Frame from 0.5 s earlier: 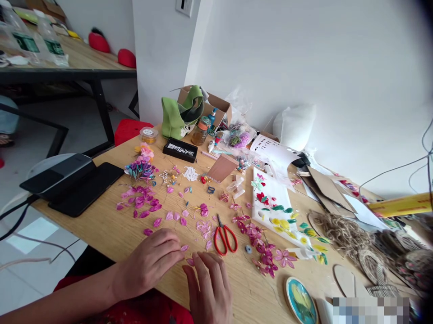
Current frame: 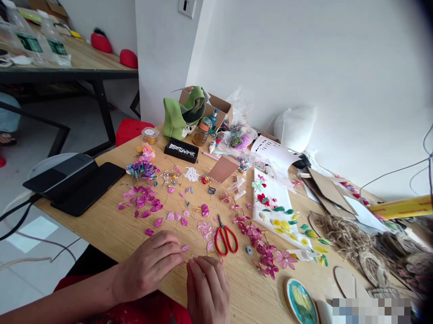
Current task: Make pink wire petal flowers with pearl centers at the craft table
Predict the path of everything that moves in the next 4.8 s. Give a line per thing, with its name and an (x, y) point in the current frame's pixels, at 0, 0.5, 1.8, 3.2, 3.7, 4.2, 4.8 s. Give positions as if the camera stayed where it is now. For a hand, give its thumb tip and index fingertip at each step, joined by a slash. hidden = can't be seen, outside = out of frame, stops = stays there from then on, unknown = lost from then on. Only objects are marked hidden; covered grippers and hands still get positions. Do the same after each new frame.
pink petal piece with gold wire stem: (188, 261) (186, 261) (220, 265) stops
left hand: (176, 259)/(184, 264) (178, 257)/(187, 260) (180, 259)/(180, 271) (179, 266)/(177, 280) (180, 267)/(180, 281) (179, 264)/(179, 279) (186, 249)/(180, 256)
right hand: (193, 270)/(186, 263) (191, 268)/(185, 267) (190, 268)/(184, 277) unknown

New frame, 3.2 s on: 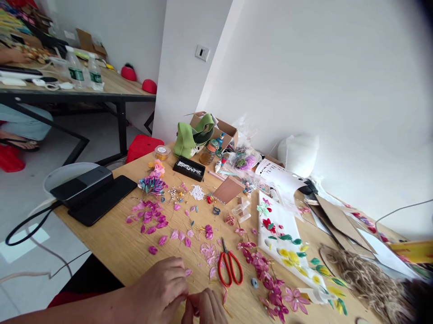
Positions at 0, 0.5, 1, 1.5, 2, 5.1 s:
left hand: (183, 290)/(180, 307) (185, 292)/(183, 309) (182, 289)/(181, 307) (191, 272)/(184, 280) (186, 269)/(183, 278) (75, 223)/(62, 217)

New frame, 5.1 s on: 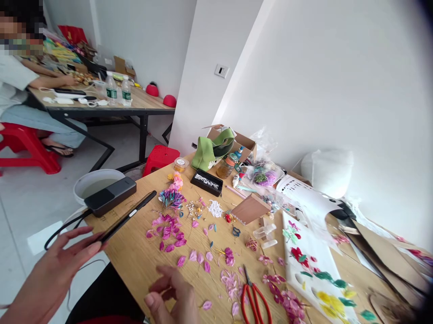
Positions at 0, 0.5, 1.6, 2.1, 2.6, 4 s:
black smartphone: (125, 219) (178, 268) (183, 273) (178, 270) (158, 246) (122, 219)
left hand: (105, 236)/(93, 227) (153, 291)/(151, 263) (153, 305)/(159, 267) (147, 305)/(153, 266) (129, 254)/(133, 251) (114, 237)/(104, 219)
right hand: (148, 293)/(160, 268) (191, 271)/(208, 246) (198, 276)/(209, 251) (203, 280)/(201, 248) (210, 266)/(194, 237) (203, 283)/(182, 267)

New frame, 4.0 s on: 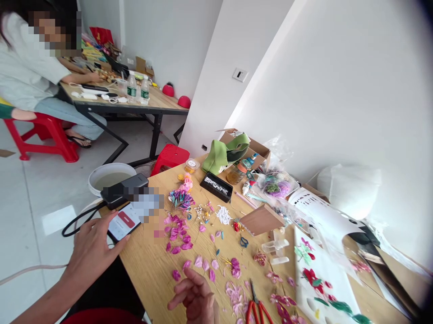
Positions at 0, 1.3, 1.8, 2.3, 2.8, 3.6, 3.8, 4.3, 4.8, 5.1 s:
light pink wire petal: (210, 317) (210, 317) (210, 317) (210, 317) (210, 317) (225, 303) (233, 296) (245, 281) stops
left hand: (124, 232)/(116, 213) (174, 280)/(177, 281) (196, 299)/(196, 303) (204, 315)/(202, 319) (203, 310)/(201, 323) (231, 316)/(225, 313) (240, 305)/(233, 302) (254, 284)/(245, 284) (248, 283)/(242, 284) (241, 285)/(249, 283)

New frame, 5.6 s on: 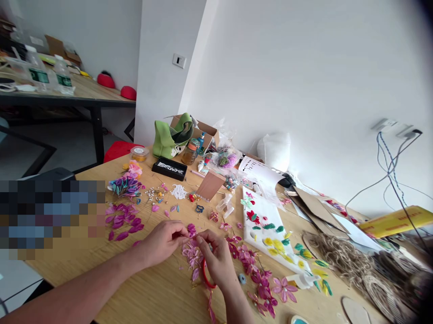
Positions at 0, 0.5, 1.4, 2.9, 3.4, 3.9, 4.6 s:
right hand: (197, 237)/(194, 246) (194, 241)/(191, 245) (197, 247)/(190, 241) (194, 246)/(188, 250) (195, 246)/(191, 254) (196, 244)/(191, 250) (199, 240)/(194, 241)

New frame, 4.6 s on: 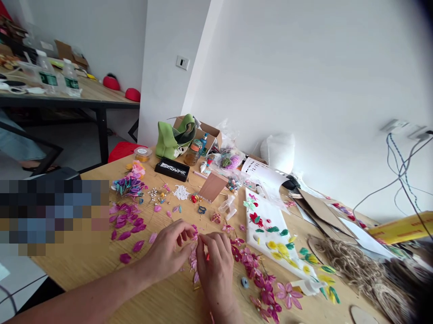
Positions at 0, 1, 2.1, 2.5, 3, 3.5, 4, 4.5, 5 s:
light pink wire petal: (196, 236) (199, 242) (190, 231) (179, 231) (180, 303) (193, 321) (196, 316) (196, 318) (183, 282)
left hand: (195, 239)/(195, 238) (200, 248)/(197, 248) (192, 233)/(187, 237) (173, 237)/(172, 241) (174, 301)/(172, 316) (192, 321)/outside (190, 319)/outside (189, 314)/outside (177, 292)/(175, 299)
right hand: (201, 242)/(196, 242) (204, 234)/(202, 246) (216, 231)/(205, 241) (228, 230)/(218, 239) (230, 231)/(220, 241) (232, 231)/(220, 243) (228, 231)/(218, 242) (227, 230)/(217, 242) (186, 266)/(181, 284)

